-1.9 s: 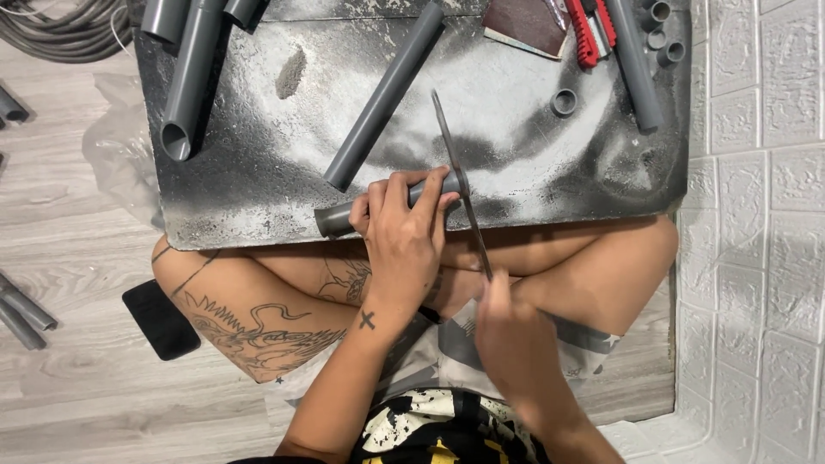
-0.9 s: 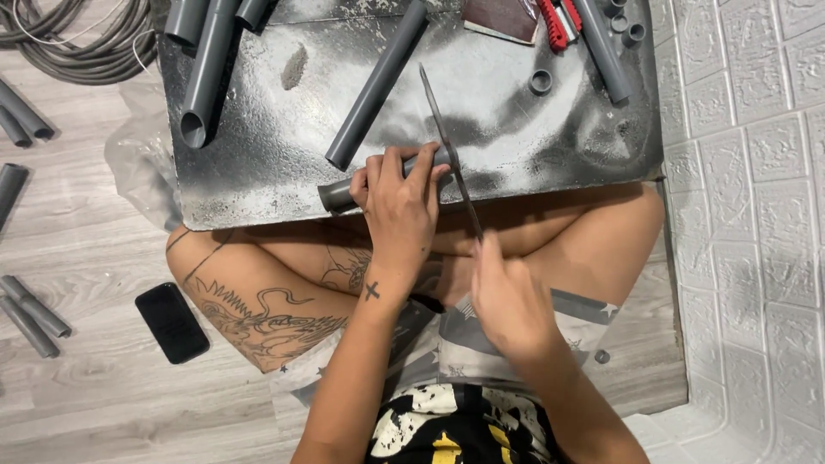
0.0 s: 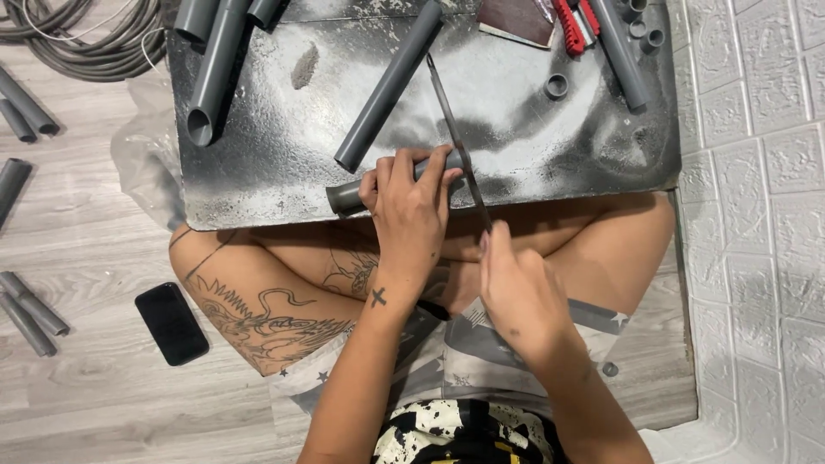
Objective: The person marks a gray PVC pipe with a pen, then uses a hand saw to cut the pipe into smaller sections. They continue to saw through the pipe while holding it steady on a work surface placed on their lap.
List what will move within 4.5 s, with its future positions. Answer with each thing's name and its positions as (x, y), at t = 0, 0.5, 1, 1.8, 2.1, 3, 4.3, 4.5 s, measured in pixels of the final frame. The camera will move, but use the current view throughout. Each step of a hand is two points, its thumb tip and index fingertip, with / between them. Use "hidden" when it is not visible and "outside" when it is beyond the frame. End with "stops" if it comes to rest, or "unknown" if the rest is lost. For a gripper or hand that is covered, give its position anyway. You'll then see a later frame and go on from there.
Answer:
hacksaw blade: (460, 148) (461, 151) (464, 159) (454, 128) (455, 135) (455, 126) stops
long straight gray PVC pipe: (389, 86) (389, 86) (389, 86) (389, 86) (389, 86) (398, 67) outside outside
left hand: (457, 168)/(449, 147) (462, 170)/(447, 149) (462, 171)/(447, 152) (463, 170)/(448, 151) (464, 170)/(449, 150) (380, 116)/(365, 102) outside outside
right hand: (483, 244)/(493, 261) (486, 255)/(493, 245) (487, 261)/(497, 253) (477, 229)/(482, 219) (484, 237)/(484, 232) (478, 236)/(482, 209) (478, 232)/(482, 217) (481, 231)/(483, 217)

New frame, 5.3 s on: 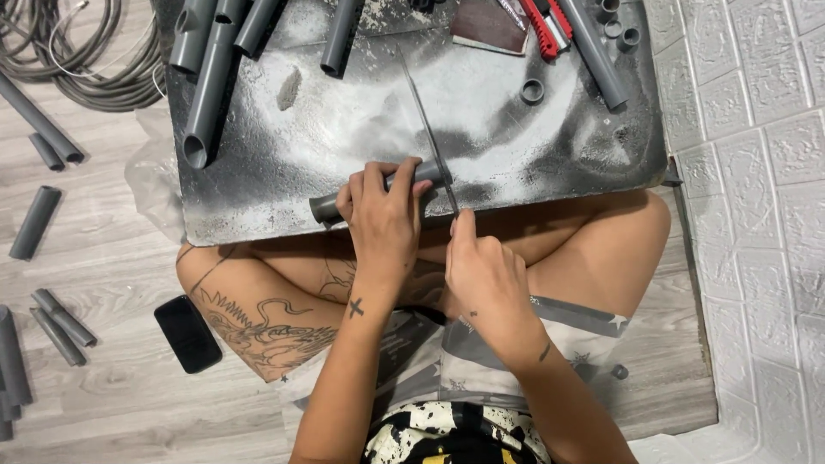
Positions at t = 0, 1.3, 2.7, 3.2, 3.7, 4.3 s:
hacksaw blade: (429, 133) (444, 198) (452, 199) (444, 175) (451, 194) (457, 206)
right hand: (458, 231)/(460, 228) (473, 303)/(471, 290) (474, 298)/(485, 303) (463, 274)/(475, 276) (469, 290)/(478, 294) (481, 304)/(481, 302)

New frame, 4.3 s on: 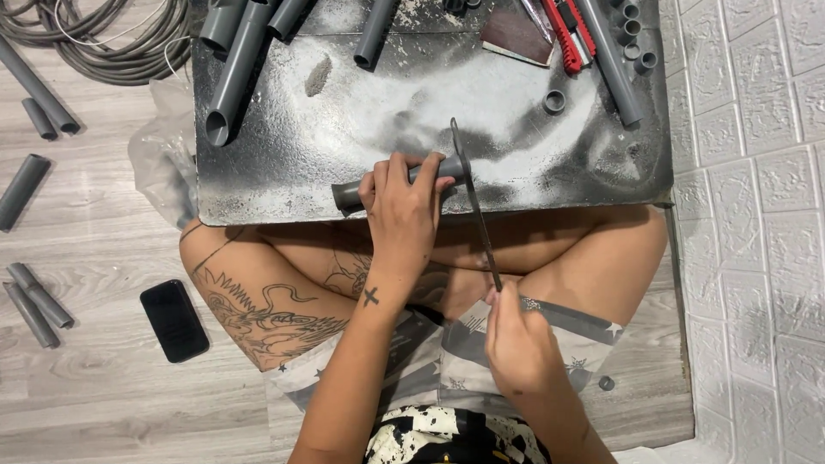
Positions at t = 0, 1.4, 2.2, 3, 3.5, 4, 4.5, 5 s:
hacksaw blade: (476, 206) (459, 153) (455, 116) (466, 178) (459, 152) (448, 118) (445, 118) (461, 162)
right hand: (494, 304)/(492, 303) (478, 253)/(480, 253) (472, 212)/(472, 201) (487, 279)/(485, 274) (486, 247)/(481, 247) (473, 218)/(476, 195) (482, 201)/(475, 208) (491, 261)/(492, 257)

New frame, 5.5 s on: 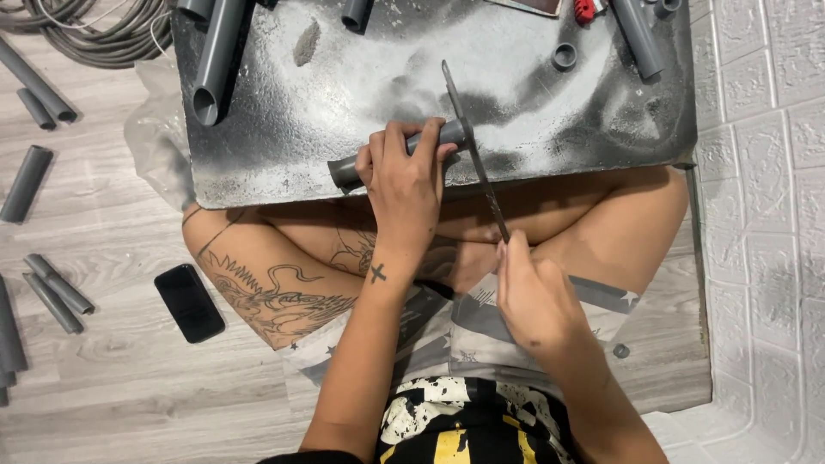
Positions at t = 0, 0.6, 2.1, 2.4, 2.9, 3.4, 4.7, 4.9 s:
hacksaw blade: (474, 152) (475, 157) (445, 77) (455, 102) (453, 102) (460, 119) (460, 115) (459, 127)
right hand: (496, 238)/(496, 231) (509, 266)/(510, 261) (482, 173)/(477, 166) (492, 230)/(494, 213) (488, 210)/(483, 199) (494, 238)/(496, 207) (486, 240)/(489, 208) (488, 254)/(489, 224)

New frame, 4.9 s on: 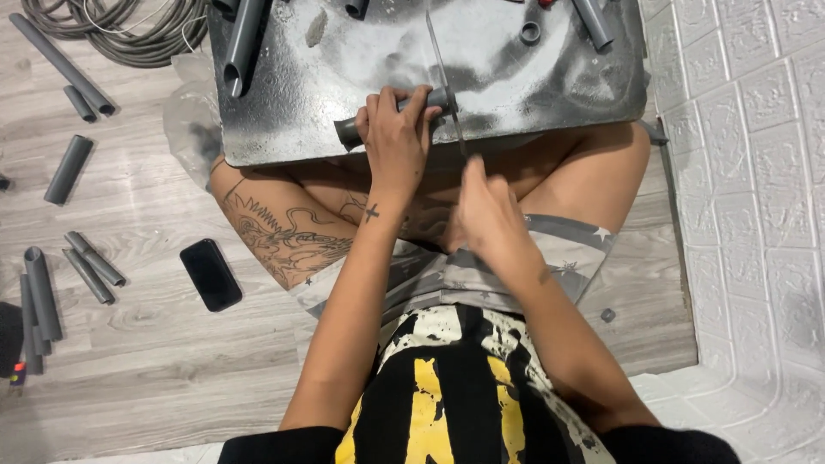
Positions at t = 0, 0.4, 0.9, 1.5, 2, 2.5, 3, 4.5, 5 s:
short gray PVC pipe with flared end: (394, 116) (395, 117) (396, 116) (394, 116) (395, 119) (395, 115) (394, 116) (390, 133) (393, 106)
hacksaw blade: (446, 85) (447, 89) (445, 75) (449, 97) (441, 72) (448, 90) (445, 79) (509, 112) (489, 81)
left hand: (440, 109)/(427, 92) (433, 105)/(429, 90) (435, 106)/(430, 89) (435, 105)/(428, 89) (435, 107)/(429, 92) (433, 102)/(429, 86) (435, 105)/(428, 88) (463, 142)/(441, 94) (440, 104)/(433, 76)
right hand: (473, 193)/(475, 173) (478, 191)/(473, 193) (475, 168)/(467, 183) (465, 179)/(473, 190) (461, 142)/(467, 156) (470, 181)/(469, 188) (475, 163)/(469, 168) (526, 189)/(505, 195) (501, 174)/(501, 171)

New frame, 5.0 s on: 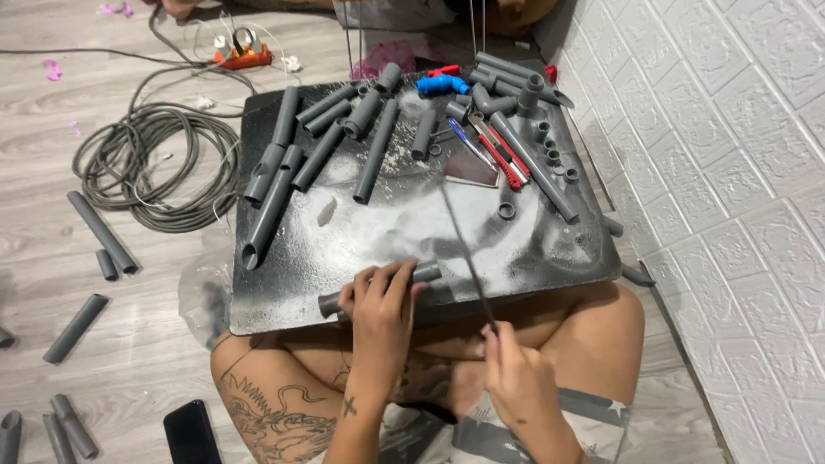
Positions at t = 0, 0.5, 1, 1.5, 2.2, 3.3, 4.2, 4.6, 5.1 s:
hacksaw blade: (467, 255) (434, 264) (431, 267) (428, 263) (434, 271) (423, 241) (425, 251) (428, 262) (413, 235)
left hand: (423, 285)/(414, 263) (421, 279)/(414, 263) (418, 278)/(413, 263) (416, 276)/(412, 261) (420, 273)/(409, 261) stops
right hand: (487, 340)/(488, 335) (450, 346)/(457, 351) (449, 347)/(454, 340) (448, 339)/(457, 350) (461, 344)/(469, 342) (447, 317)/(454, 315) (445, 328)/(450, 328) (457, 334)/(464, 344) (442, 300)/(449, 302)

